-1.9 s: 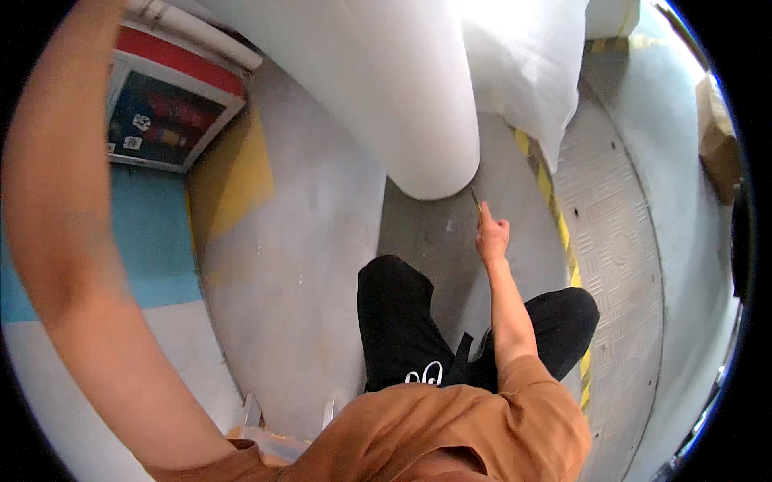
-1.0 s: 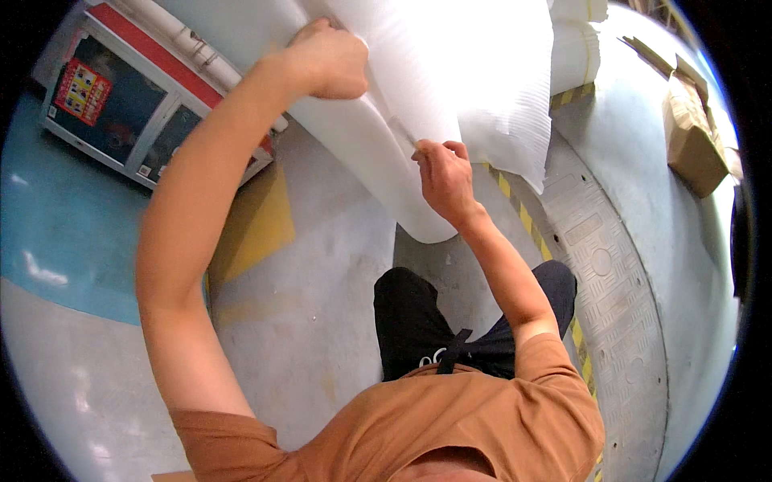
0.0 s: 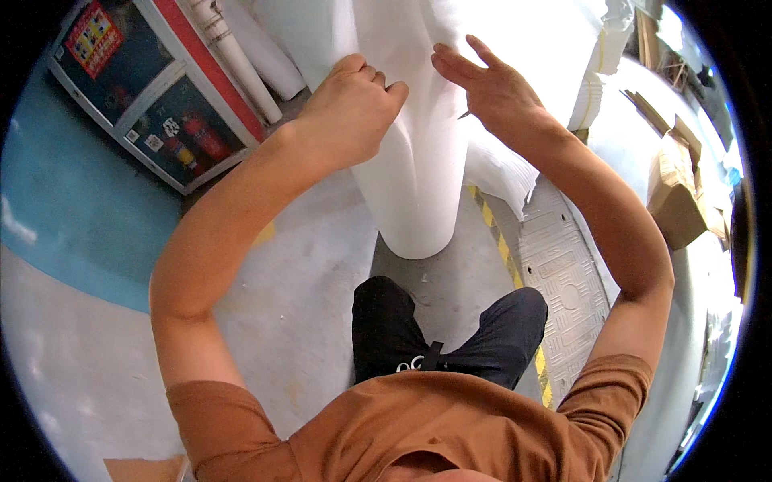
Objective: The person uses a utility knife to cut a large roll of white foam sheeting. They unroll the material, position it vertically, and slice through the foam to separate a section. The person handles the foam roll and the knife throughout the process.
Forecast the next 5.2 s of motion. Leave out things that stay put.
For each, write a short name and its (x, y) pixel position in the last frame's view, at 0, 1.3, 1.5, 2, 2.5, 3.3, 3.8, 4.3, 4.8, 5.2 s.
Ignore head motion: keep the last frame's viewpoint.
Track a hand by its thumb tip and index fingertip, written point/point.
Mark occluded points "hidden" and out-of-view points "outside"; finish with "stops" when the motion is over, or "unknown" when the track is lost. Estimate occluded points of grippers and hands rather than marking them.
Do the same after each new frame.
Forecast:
yellow utility knife: (468, 113) (472, 120) (460, 122) (454, 123) (457, 120) (454, 124) (450, 123) (452, 126) (446, 128) (456, 160)
left hand: (368, 113)/(380, 104) (376, 67)/(377, 41) (385, 76)/(379, 68) (385, 84)/(382, 49) (380, 61)/(379, 24) (370, 72)/(356, 60) (381, 54)/(370, 48) (374, 74)/(365, 62) (386, 132)/(377, 95) (357, 141)/(360, 111)
right hand: (490, 101)/(479, 89) (504, 114)/(495, 102) (493, 115)/(486, 103) (486, 117)/(479, 106) (483, 113)/(481, 103) (487, 115)/(481, 106) (473, 117)/(472, 110) (479, 117)/(477, 113) (468, 127)/(468, 125) (462, 174)/(464, 176)

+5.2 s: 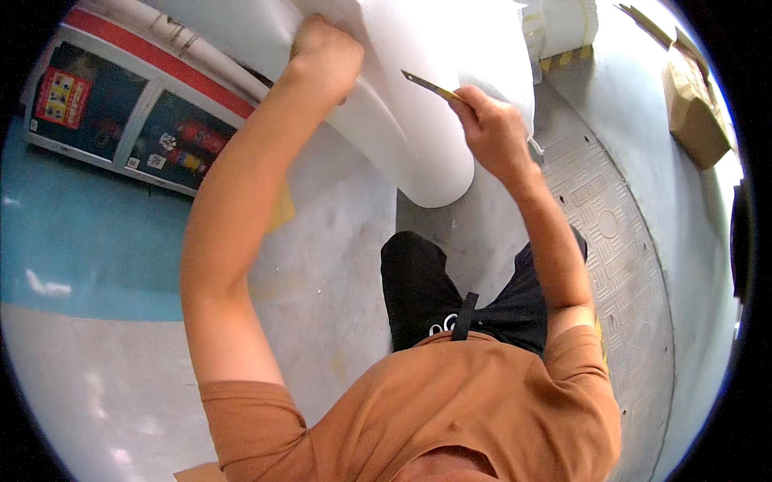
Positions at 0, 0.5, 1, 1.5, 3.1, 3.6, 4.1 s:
large white foam roll: (368, 66) (367, 66) (376, 71) (377, 72) (383, 81) (368, 79) (367, 71)
yellow utility knife: (442, 92) (391, 94) (394, 97) (392, 101) (401, 112) (413, 146) (446, 133)
left hand: (330, 99)/(325, 69) (325, 77)/(336, 69) (335, 73)/(352, 63) (341, 99)/(346, 80) (364, 114)/(365, 89) (350, 106)/(357, 102) (372, 121)/(375, 117)
right hand: (452, 106)/(456, 107) (401, 112)/(404, 107) (409, 121)/(409, 121) (404, 124)/(404, 125) (413, 129)/(413, 129) (422, 168)/(421, 163) (438, 140)/(429, 144)

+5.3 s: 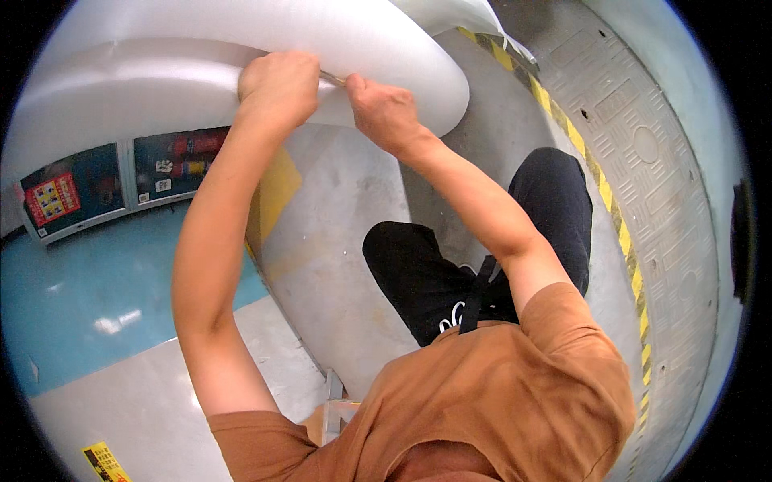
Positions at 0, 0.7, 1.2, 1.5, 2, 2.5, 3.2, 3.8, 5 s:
large white foam roll: (259, 54) (258, 71) (265, 64) (273, 65) (263, 64) (272, 56) (277, 71) (275, 70) (267, 68)
yellow utility knife: (340, 81) (366, 101) (392, 99) (426, 109) (431, 125) (367, 90) (393, 109) (396, 103) (400, 108)
left hand: (291, 90)/(296, 87) (307, 121)/(304, 112) (303, 103)/(303, 97) (300, 101)/(304, 96) (330, 115)/(332, 108) (329, 99)/(327, 98) (331, 107)/(331, 104) (338, 113)/(341, 113) (346, 118)/(346, 105)
right hand: (367, 95)/(363, 93) (390, 114)/(386, 114) (410, 117)/(406, 115) (439, 121)/(435, 117) (443, 136)/(440, 134) (386, 103)/(382, 102) (412, 126)/(408, 125) (412, 121)/(409, 119) (413, 118)/(412, 120)

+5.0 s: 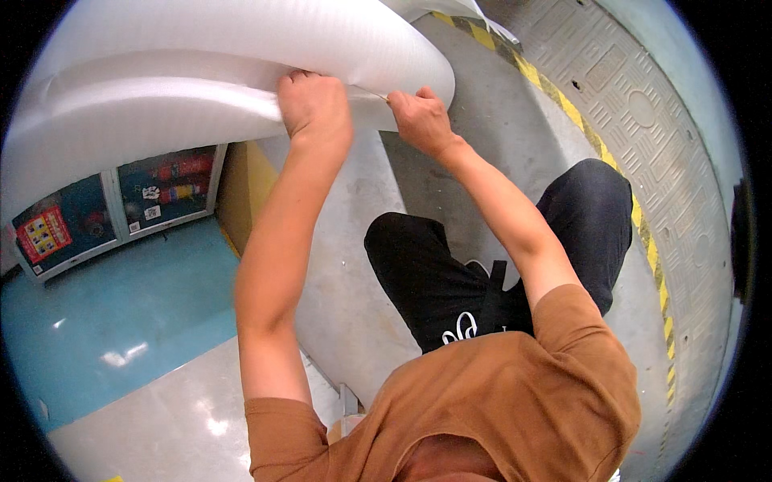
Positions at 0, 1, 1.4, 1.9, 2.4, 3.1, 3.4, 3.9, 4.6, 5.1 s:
large white foam roll: (235, 66) (238, 67) (238, 62) (241, 66) (237, 67) (264, 70) (276, 71) (298, 69) (305, 72) (296, 70)
yellow utility knife: (382, 96) (348, 86) (394, 104) (346, 84) (367, 98) (395, 93) (397, 95) (361, 78) (412, 108) (313, 111)
left hand: (324, 111)/(323, 97) (330, 96)/(326, 98) (327, 98)/(324, 96) (329, 99)/(327, 99) (332, 105)/(322, 94) (355, 92)/(326, 80) (357, 100)/(333, 81) (363, 93)/(348, 90) (369, 107)/(339, 88) (370, 116)/(354, 95)
right hand: (398, 106)/(397, 108) (367, 101)/(365, 101) (411, 118)/(407, 114) (361, 99)/(358, 99) (391, 108)/(386, 110) (407, 108)/(411, 110) (408, 108)/(411, 107) (387, 100)/(388, 100) (424, 120)/(422, 117) (338, 82)/(322, 82)

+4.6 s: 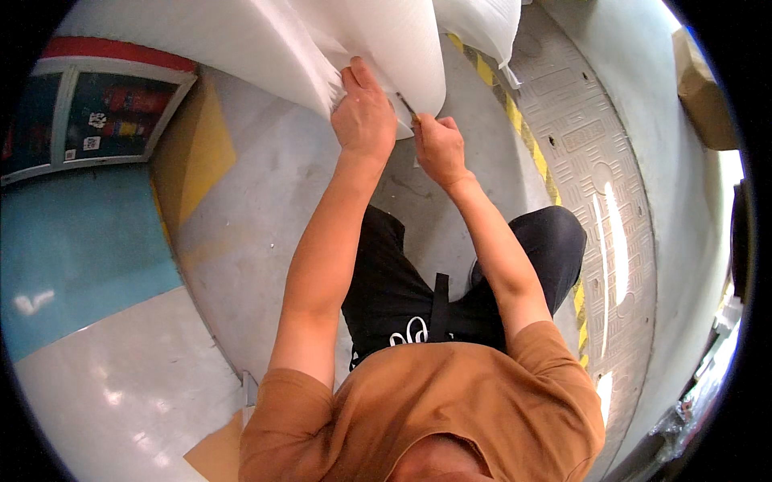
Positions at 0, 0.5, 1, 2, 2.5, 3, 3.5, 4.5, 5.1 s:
large white foam roll: (332, 36) (327, 31) (340, 45) (313, 47) (300, 42) (305, 21) (307, 46) (307, 43) (305, 51)
yellow utility knife: (411, 111) (337, 76) (447, 57) (402, 96) (419, 122) (410, 108) (434, 137) (431, 135) (418, 123)
left hand: (377, 94)/(357, 66) (368, 104)/(362, 78) (357, 114)/(360, 77) (363, 98)/(364, 86) (372, 114)/(365, 92) (389, 121)/(384, 102) (381, 127)/(375, 112) (390, 120)/(383, 113) (394, 126)/(388, 112)
right hand: (419, 126)/(418, 122) (377, 59)/(362, 51) (480, 49)/(464, 47) (415, 119)/(412, 115) (423, 135)/(423, 134) (418, 119)/(418, 117) (438, 149)/(437, 146) (433, 148)/(432, 145) (423, 137)/(422, 132)

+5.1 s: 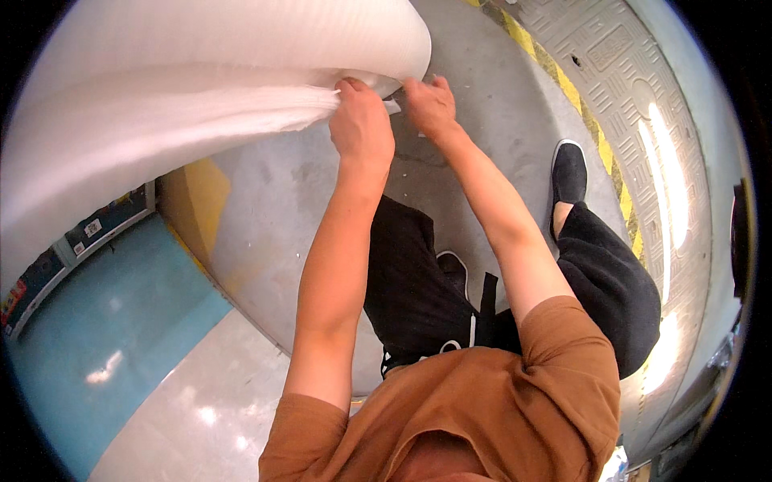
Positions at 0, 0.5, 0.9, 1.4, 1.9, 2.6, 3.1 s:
large white foam roll: (211, 72) (212, 80) (225, 84) (221, 90) (231, 90) stops
yellow utility knife: (401, 82) (402, 84) (399, 80) (420, 94) (412, 86) stops
left hand: (367, 106)/(352, 91) (388, 109)/(367, 92) (394, 94)/(359, 71) (389, 111)/(368, 91) (398, 101)/(378, 81) (397, 112)/(385, 103) (396, 112)/(379, 102)
right hand: (413, 97)/(410, 91) (411, 95)/(409, 90) (402, 92)/(403, 82) (435, 112)/(435, 109) (424, 99)/(421, 95) (424, 109)/(425, 106) (423, 108)/(423, 102)

